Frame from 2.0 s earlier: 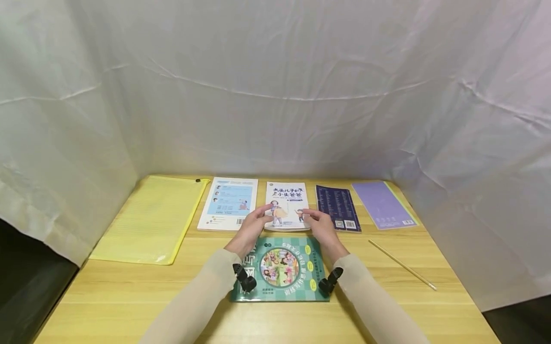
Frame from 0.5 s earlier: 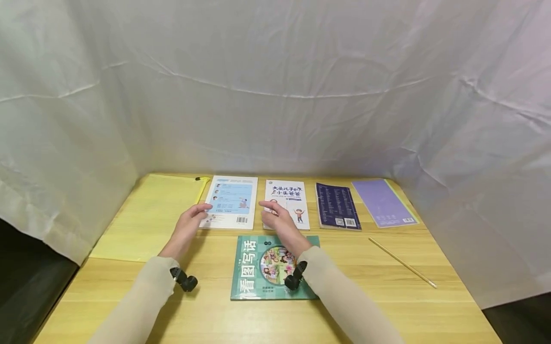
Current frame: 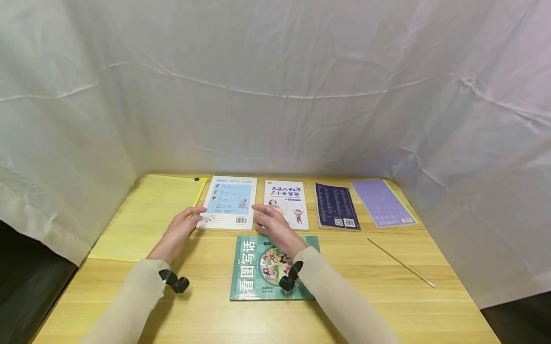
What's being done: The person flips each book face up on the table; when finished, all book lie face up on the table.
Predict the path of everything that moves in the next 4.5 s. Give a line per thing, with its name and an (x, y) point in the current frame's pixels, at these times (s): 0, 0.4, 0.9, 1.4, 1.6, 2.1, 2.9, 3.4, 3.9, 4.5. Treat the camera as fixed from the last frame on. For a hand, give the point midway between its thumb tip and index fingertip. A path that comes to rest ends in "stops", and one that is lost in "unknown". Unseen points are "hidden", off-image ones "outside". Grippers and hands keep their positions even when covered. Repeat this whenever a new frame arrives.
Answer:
white paperback with sunset front cover and light blue back: (228, 202) (228, 201) (228, 202) (227, 200) (228, 201) (231, 199) (244, 208) (254, 216) (260, 219) (269, 217)
left hand: (205, 213) (203, 210) (203, 212) (199, 212) (200, 212) (201, 212) (207, 212) (215, 214) (216, 212) (225, 211)
right hand: (256, 211) (253, 212) (250, 210) (248, 215) (248, 215) (252, 215) (273, 208) (289, 207) (299, 210) (316, 203)

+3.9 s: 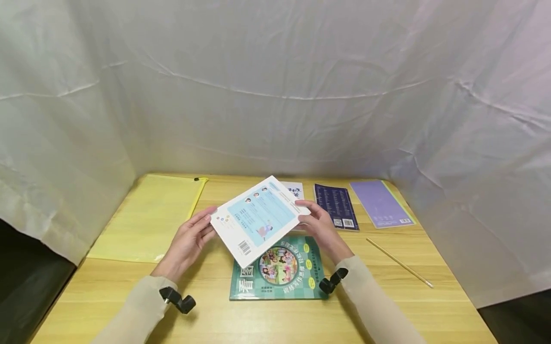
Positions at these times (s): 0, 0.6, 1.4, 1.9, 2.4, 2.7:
white paperback with sunset front cover and light blue back: (259, 219) (268, 216) (272, 213) (272, 216) (273, 209) (277, 213)
left hand: (216, 211) (225, 211) (224, 204) (227, 201) (229, 198) (232, 196)
right hand: (299, 210) (315, 203) (321, 199) (322, 197) (326, 198) (327, 198)

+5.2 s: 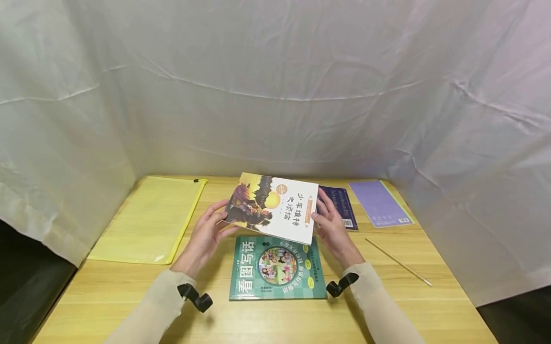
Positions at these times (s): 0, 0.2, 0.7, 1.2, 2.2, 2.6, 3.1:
white paperback with sunset front cover and light blue back: (273, 207) (271, 208) (272, 208) (271, 214) (272, 220) stops
left hand: (229, 208) (229, 208) (231, 210) (227, 209) (228, 212) (231, 214) (232, 221)

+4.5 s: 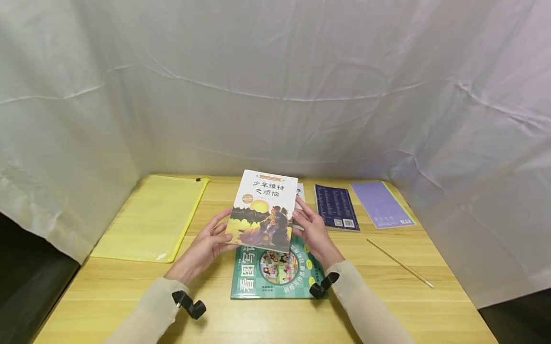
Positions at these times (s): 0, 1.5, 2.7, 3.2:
white paperback with sunset front cover and light blue back: (263, 209) (232, 202) stops
left hand: (232, 223) (206, 214) (213, 207) (245, 200)
right hand: (297, 204) (258, 213) (264, 211) (302, 203)

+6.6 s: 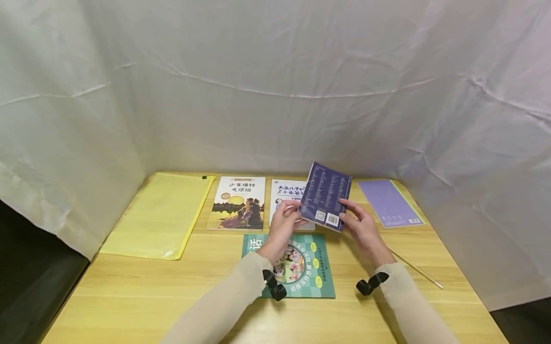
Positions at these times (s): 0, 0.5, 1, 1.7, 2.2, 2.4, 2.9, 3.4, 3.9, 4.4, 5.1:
small navy blue book: (325, 196) (319, 207) (310, 213) (303, 210) (304, 205) (304, 204) (305, 205) (305, 203) (306, 207) (305, 210) (301, 212)
left hand: (303, 209) (295, 211) (284, 210) (272, 206) (270, 199) (270, 199) (270, 196) (269, 197) (272, 200) stops

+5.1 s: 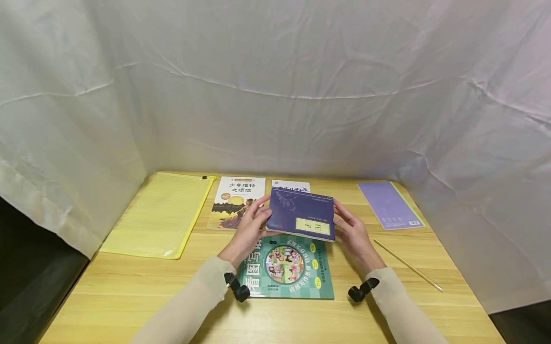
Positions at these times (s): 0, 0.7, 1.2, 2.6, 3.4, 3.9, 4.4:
small navy blue book: (300, 213) (300, 217) (298, 216) (308, 217) (318, 211) (324, 200) (332, 198)
left hand: (271, 203) (268, 204) (267, 206) (284, 217) (299, 215) (306, 210) (315, 206)
right hand: (335, 208) (333, 213) (332, 212) (338, 206) (344, 207) (347, 207) (354, 206)

